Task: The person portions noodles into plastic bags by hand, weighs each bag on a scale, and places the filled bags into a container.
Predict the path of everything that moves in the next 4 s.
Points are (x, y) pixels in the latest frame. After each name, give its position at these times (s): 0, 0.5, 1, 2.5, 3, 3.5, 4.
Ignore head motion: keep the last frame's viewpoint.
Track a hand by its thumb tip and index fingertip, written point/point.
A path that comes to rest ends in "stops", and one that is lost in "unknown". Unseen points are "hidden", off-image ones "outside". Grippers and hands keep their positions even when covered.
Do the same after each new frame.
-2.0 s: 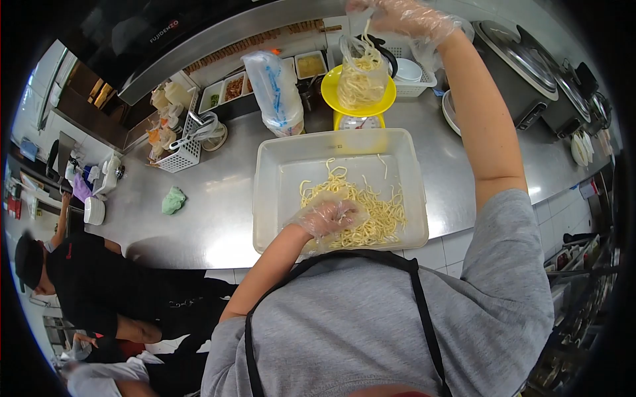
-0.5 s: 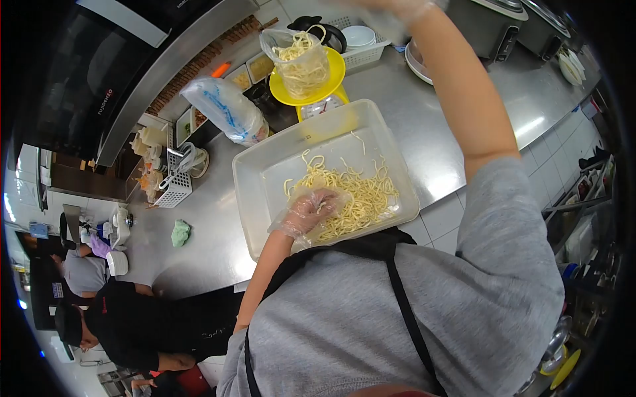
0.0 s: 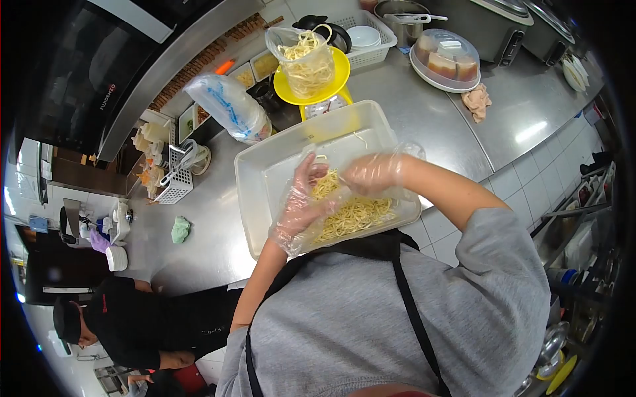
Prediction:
clear plastic bag of noodles: (307, 66) (307, 66) (307, 66) (294, 94) (294, 190) (277, 207) (232, 196)
left hand: (334, 196)/(318, 159) (340, 201)/(339, 189) (340, 208)/(340, 194) (256, 78)/(255, 47) (265, 199)/(257, 168) (249, 221)/(239, 187) (194, 208)/(182, 177)
right hand: (360, 192)/(356, 185) (310, 75)/(311, 67) (292, 30)/(289, 20) (334, 115)/(326, 117) (304, 194)/(298, 179) (256, 192)/(258, 175) (277, 188)/(270, 176)

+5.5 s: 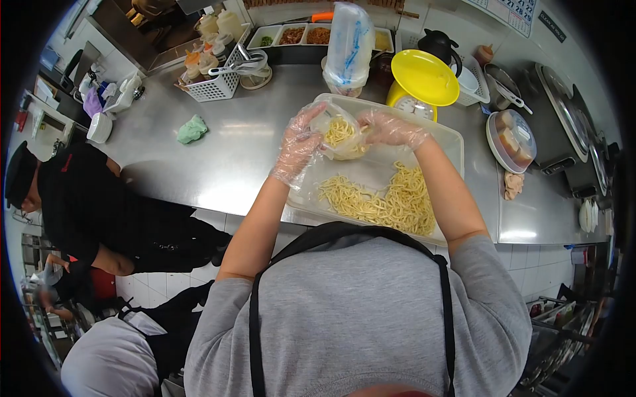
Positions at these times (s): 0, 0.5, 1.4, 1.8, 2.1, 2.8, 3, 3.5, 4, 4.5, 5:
clear plastic bag of noodles: (342, 136) (339, 134) (342, 128) (346, 133) (346, 130) (350, 134) (347, 136) (369, 142) (370, 157) (337, 158) (365, 176)
left hand: (321, 137)/(324, 106) (319, 133)/(320, 103) (319, 119)/(321, 89) (331, 124)/(339, 110) (312, 108)/(312, 95) (314, 110)/(319, 103) (317, 108)/(320, 95) (289, 100)/(281, 62) (292, 106)/(281, 49) (347, 159)/(363, 112) (377, 171)/(386, 150)
right hand: (367, 138)/(359, 121) (373, 72)/(374, 70) (378, 119)/(376, 109) (380, 130)/(374, 119) (393, 110)/(392, 101) (364, 111)/(363, 80) (343, 126)/(341, 108) (354, 118)/(346, 110) (359, 128)/(365, 123) (330, 113)/(318, 106) (338, 95)/(332, 88)

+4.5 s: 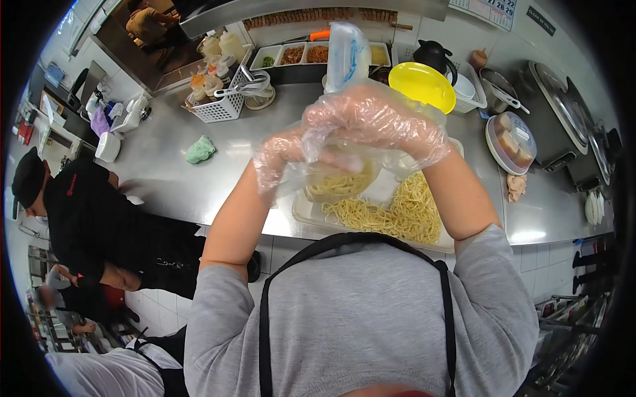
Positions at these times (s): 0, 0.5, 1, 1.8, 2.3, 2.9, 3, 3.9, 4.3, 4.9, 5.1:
clear plastic bag of noodles: (340, 174) (368, 189) (364, 173) (363, 193) (375, 151) (380, 159) (385, 151) (378, 156) (394, 145) (385, 156) (381, 153)
left hand: (349, 174)/(362, 129) (378, 184)/(387, 163) (369, 151)/(382, 149) (391, 177)/(391, 163) (381, 137)/(378, 123) (384, 143)/(385, 136) (378, 133)/(377, 122) (373, 135)/(368, 123) (381, 139)/(379, 125) (386, 150)/(380, 132) (374, 128)/(362, 114)
right hand: (332, 133)/(320, 126) (338, 115)/(332, 108) (367, 102)/(359, 88) (391, 92)/(389, 106) (458, 87)/(426, 73) (418, 103)/(394, 92) (425, 102)/(406, 89) (371, 116)/(364, 83) (420, 105)/(411, 98) (397, 112)/(383, 101) (390, 109)/(376, 101)

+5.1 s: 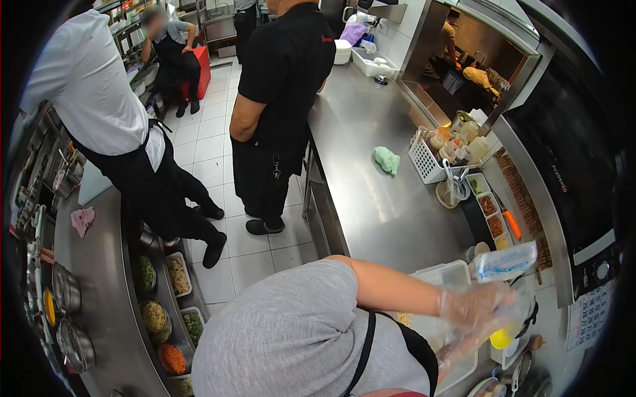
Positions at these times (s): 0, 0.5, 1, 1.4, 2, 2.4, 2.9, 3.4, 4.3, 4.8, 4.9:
clear plastic bag of noodles: (477, 328) (473, 335) (477, 332) (475, 344) (483, 328) (487, 332) (461, 341) (485, 306) (440, 325) stops
left hand: (500, 319)/(504, 308) (491, 324)/(491, 321) (498, 326)/(513, 311) (499, 335)/(510, 328) (483, 323)/(485, 318) (472, 322)/(481, 318) (481, 330)/(477, 329) (482, 287)/(478, 287) (453, 316)/(449, 312) (446, 317)/(450, 313) (445, 316)/(450, 312)
right hand: (502, 317)/(500, 304) (518, 330)/(515, 317) (492, 335)/(497, 324) (481, 326)/(489, 323) (518, 328)/(508, 323) (521, 342)/(508, 343) (476, 338)/(481, 330) (465, 306)/(465, 302) (460, 316)/(455, 312) (459, 318)/(456, 313) (456, 318)/(454, 313)

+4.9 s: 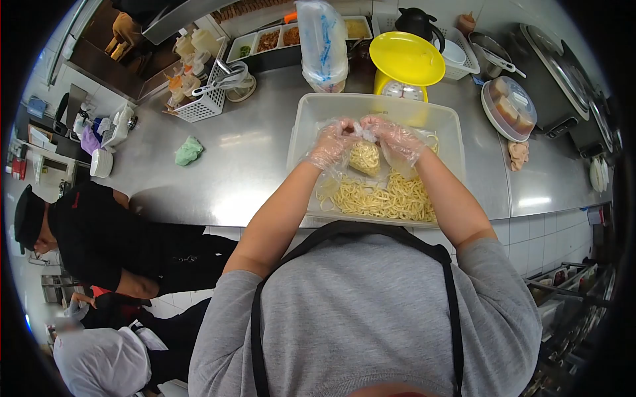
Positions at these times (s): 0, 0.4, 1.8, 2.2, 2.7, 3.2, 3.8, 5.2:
clear plastic bag of noodles: (364, 155) (358, 155) (341, 121) (351, 127) stops
left hand: (360, 139)/(360, 131) (348, 131)/(347, 122) (327, 113)/(320, 107) (305, 26)/(279, 11) outside outside outside unknown
right hand: (367, 128)/(361, 127) (356, 133)/(354, 129) (356, 124)/(358, 114) (357, 132)/(360, 122) (359, 139)/(359, 127) (354, 124)/(353, 111) (339, 105)/(334, 91) (339, 62)/(345, 61)

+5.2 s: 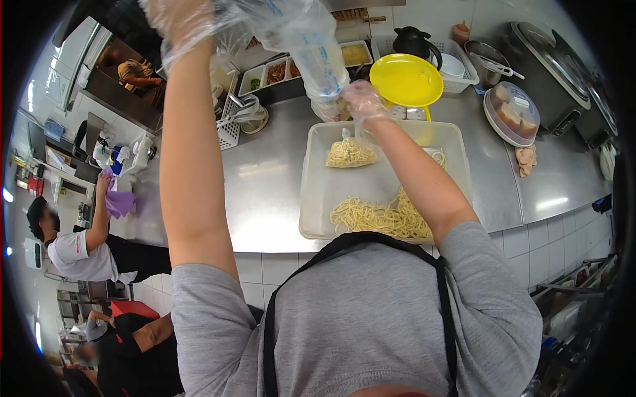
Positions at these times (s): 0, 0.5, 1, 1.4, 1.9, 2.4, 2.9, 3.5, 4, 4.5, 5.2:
clear plastic bag with blue print: (273, 20) (301, 80) (333, 83) (388, 121) (385, 147) (400, 133) (389, 143) (393, 195) (409, 191) (396, 190) (399, 186)
handful of yellow noodles: hidden hidden hidden (416, 190) (416, 194) (411, 200) (418, 187) (413, 189) (416, 178) (400, 176) (407, 168)
left hand: outside outside (249, 25)/(230, 9) (348, 147)/(350, 119) (354, 160)/(369, 142) (387, 165)/(403, 148) (403, 184)/(420, 154) (416, 180)/(410, 149) (402, 182)/(400, 154) (392, 188)/(390, 147) (395, 173)/(395, 153)
right hand: (342, 92)/(347, 90) (344, 110)/(380, 60) (383, 123)/(386, 103) (433, 128)/(440, 121) (416, 221)/(406, 179) (414, 209)/(405, 178) (425, 165)/(415, 157) (416, 185)/(409, 157) (426, 196)/(430, 160) (399, 189)/(398, 164) (417, 168)/(408, 119)

